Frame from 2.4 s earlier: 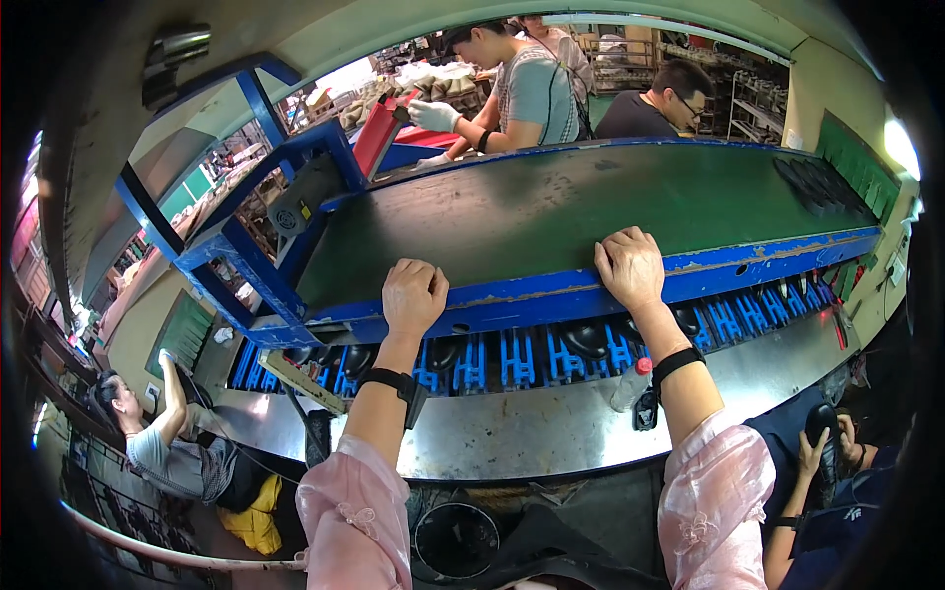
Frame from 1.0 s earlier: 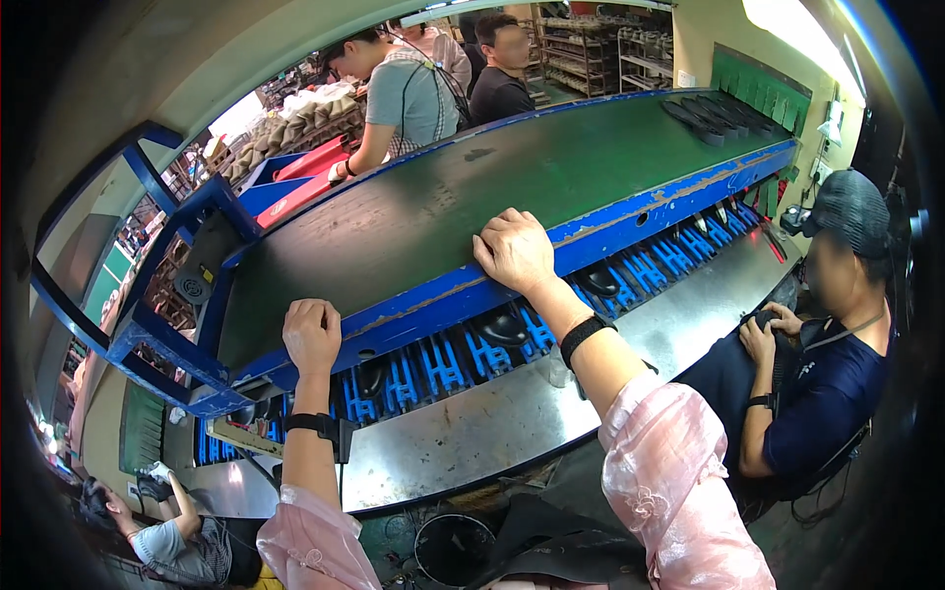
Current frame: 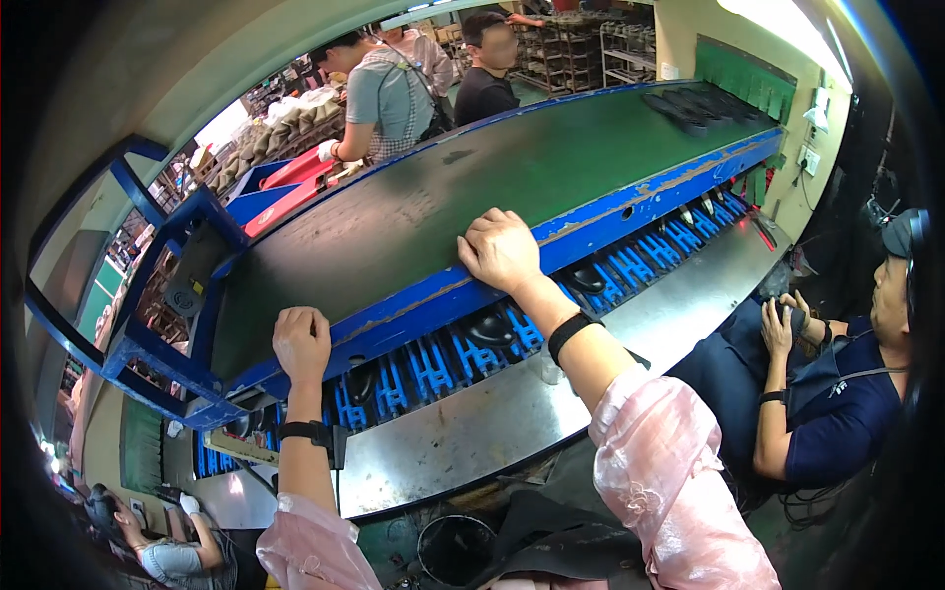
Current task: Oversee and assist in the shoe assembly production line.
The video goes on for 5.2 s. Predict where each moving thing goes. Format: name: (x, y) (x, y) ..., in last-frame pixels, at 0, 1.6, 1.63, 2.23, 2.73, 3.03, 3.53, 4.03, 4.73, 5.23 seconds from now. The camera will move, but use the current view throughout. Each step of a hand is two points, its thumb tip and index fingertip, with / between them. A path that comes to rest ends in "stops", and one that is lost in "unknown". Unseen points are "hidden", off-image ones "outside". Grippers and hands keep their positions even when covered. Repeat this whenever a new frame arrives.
left hand: (314, 315)/(314, 321) (306, 316)/(306, 320) (305, 316)/(305, 321) (297, 314)/(299, 321) (306, 317)/(305, 319) (306, 316)/(307, 321) (290, 304)/(291, 309) (300, 317)/(301, 320) (303, 314)/(304, 319) (300, 310)/(301, 312)
right hand: (458, 241)/(474, 247) (454, 243)/(471, 250) (453, 242)/(469, 249) (472, 185)/(470, 179) (463, 241)/(471, 240) (467, 235)/(474, 232) (551, 123)/(563, 111) (476, 291)/(475, 263) (480, 261)/(485, 245) (475, 250)/(482, 244)

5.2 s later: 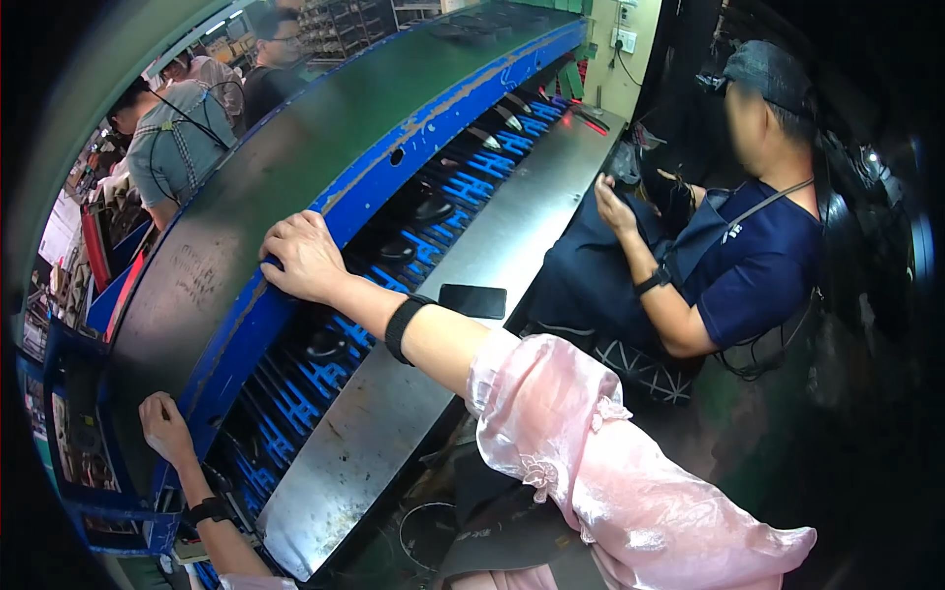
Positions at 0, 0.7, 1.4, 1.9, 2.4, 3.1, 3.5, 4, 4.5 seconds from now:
right hand: (262, 268)/(269, 258) (250, 259)/(266, 252) (254, 243)/(265, 231) (255, 250)/(266, 238) (257, 255)/(266, 244) (253, 251)/(264, 242) (246, 254)/(265, 248) (246, 261)/(263, 254) (251, 255)/(269, 249)

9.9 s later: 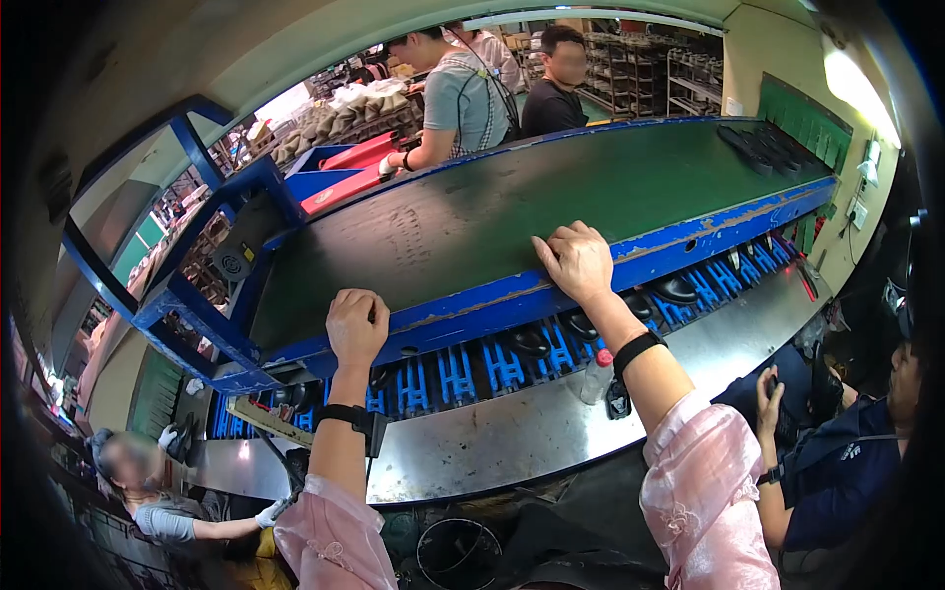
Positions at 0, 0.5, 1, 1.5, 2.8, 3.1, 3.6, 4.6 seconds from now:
left hand: (378, 301)/(375, 305) (371, 298)/(370, 305) (367, 300)/(366, 304) (360, 298)/(358, 303) (364, 297)/(365, 298) (357, 287)/(357, 289) (344, 290)/(344, 292) (375, 291)/(371, 294)

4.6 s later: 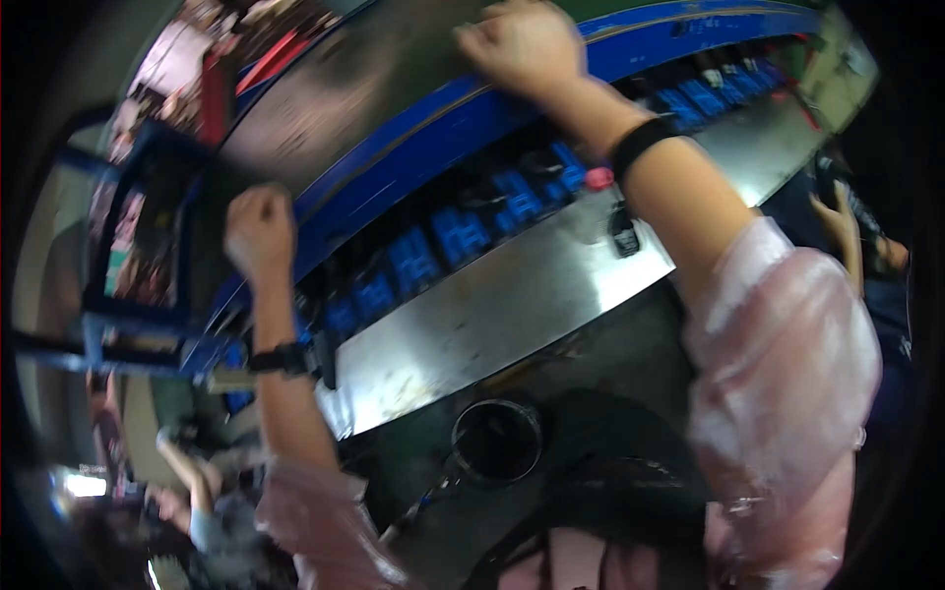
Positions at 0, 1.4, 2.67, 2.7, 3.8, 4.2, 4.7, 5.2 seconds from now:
left hand: (273, 191)/(272, 197) (267, 194)/(268, 208) (280, 195)/(280, 205) (281, 195)/(282, 205) (279, 193)/(279, 214) (286, 193)/(288, 206) (282, 193)/(284, 211) (278, 194)/(281, 214)
right hand: (460, 34)/(488, 46) (458, 33)/(484, 49) (463, 38)/(488, 54) (464, 38)/(489, 55) (469, 33)/(490, 51) (479, 38)/(500, 54) (476, 38)/(496, 56) (472, 40)/(492, 57)

